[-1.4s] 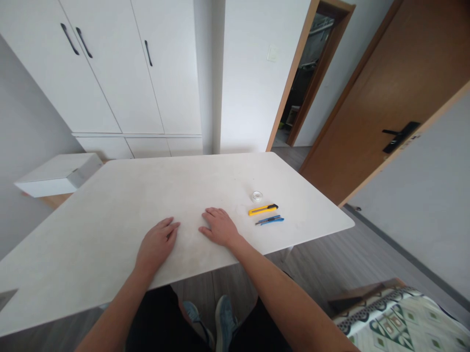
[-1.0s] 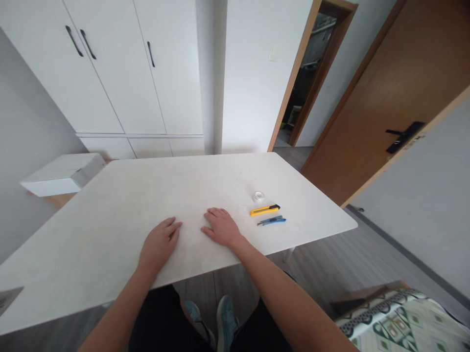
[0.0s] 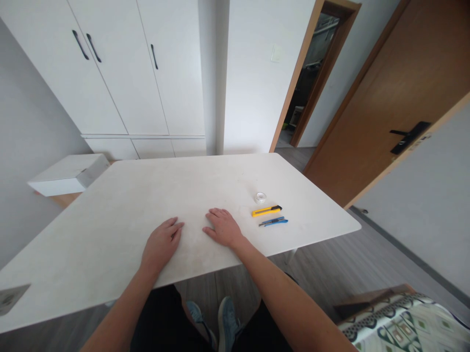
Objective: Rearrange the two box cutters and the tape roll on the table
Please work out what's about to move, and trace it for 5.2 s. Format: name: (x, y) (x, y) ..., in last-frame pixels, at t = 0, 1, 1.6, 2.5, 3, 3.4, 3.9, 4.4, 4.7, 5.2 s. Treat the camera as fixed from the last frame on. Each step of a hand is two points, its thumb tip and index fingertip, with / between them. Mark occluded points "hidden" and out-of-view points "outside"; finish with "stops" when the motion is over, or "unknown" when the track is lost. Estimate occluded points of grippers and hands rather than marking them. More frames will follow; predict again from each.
yellow box cutter: (267, 210) (267, 210) (261, 214) (251, 194) (144, 207) (131, 218) (112, 218) (116, 229) stops
blue box cutter: (274, 221) (274, 221) (268, 216) (252, 191) (144, 204) (131, 214) (120, 225) (99, 245) stops
thin white tape disc: hidden hidden hidden hidden hidden hidden hidden hidden (178, 206) (144, 210)
right hand: (204, 229)/(205, 216) (275, 219)/(268, 216) (273, 218)/(268, 212) (252, 201)/(255, 187) (150, 217)/(154, 204) (139, 226)/(141, 215) (111, 231)/(116, 223) (113, 221)/(115, 212) (169, 209)/(168, 207) (138, 214)/(144, 205)

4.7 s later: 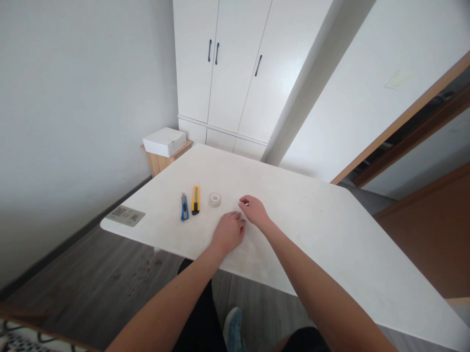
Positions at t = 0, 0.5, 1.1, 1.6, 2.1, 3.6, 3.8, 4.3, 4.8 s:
thin white tape disc: (245, 203) (216, 193) stops
right hand: (238, 203)/(237, 200) (212, 195)/(216, 189) (218, 191)/(223, 187) (292, 241)/(290, 233) (296, 249)/(298, 234) stops

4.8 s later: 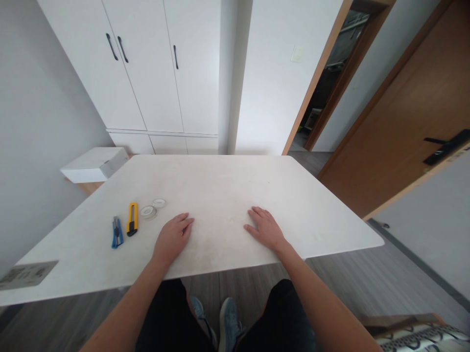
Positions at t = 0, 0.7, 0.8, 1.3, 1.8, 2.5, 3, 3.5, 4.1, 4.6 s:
clear tape roll: (148, 212) (148, 212) (148, 212) (148, 212) (147, 210) (146, 211) (147, 213) (146, 214) (147, 214) (164, 201)

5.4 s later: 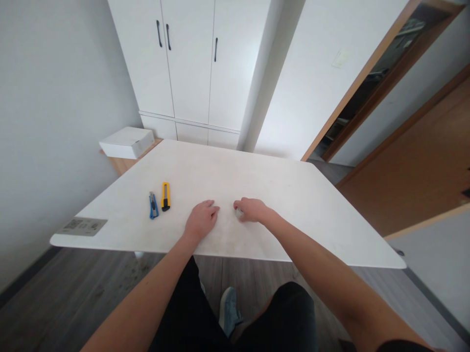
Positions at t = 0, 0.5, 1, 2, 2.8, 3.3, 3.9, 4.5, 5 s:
yellow box cutter: (166, 197) (166, 197) (166, 197) (166, 197) (166, 197) (166, 197) (166, 197) (166, 197) (185, 183)
clear tape roll: (239, 212) (242, 211) (242, 211) (240, 212) (239, 213) (285, 202) (287, 202) stops
right hand: (240, 221)/(235, 209) (262, 228)/(261, 210) (250, 220)/(240, 203) (245, 218)/(236, 208) (242, 220)/(234, 212) (286, 208)/(280, 200) (289, 208)/(285, 194) (171, 194)/(176, 195) (190, 191)/(192, 188)

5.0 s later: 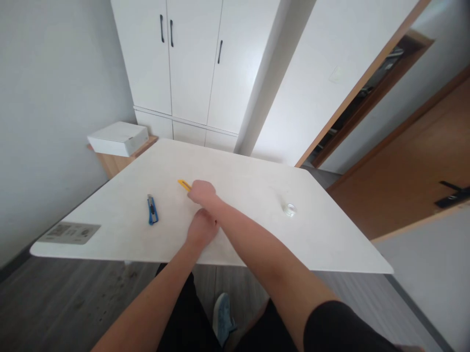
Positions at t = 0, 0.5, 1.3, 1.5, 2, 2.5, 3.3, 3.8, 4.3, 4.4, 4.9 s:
yellow box cutter: (187, 186) (295, 221) (292, 223) (303, 224) stops
blue box cutter: (152, 209) (152, 209) (152, 209) (152, 209) (149, 200) (272, 216) (316, 233) stops
right hand: (192, 195)/(194, 192) (304, 224)/(298, 223) (299, 223)/(292, 219) (262, 211)/(259, 213) (145, 210)/(152, 207) (274, 219)/(271, 217) (278, 225)/(276, 220) (236, 227)/(239, 213) stops

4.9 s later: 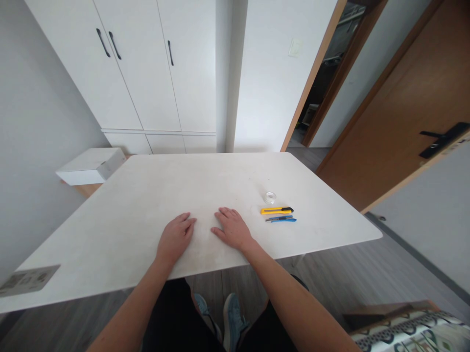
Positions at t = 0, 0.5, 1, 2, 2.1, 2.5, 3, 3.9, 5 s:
yellow box cutter: (277, 211) (277, 211) (277, 211) (277, 211) (277, 211) (277, 211) (277, 211) (273, 210) (132, 214)
blue box cutter: (281, 219) (281, 219) (281, 219) (281, 219) (281, 219) (281, 219) (281, 216) (280, 212) (125, 208)

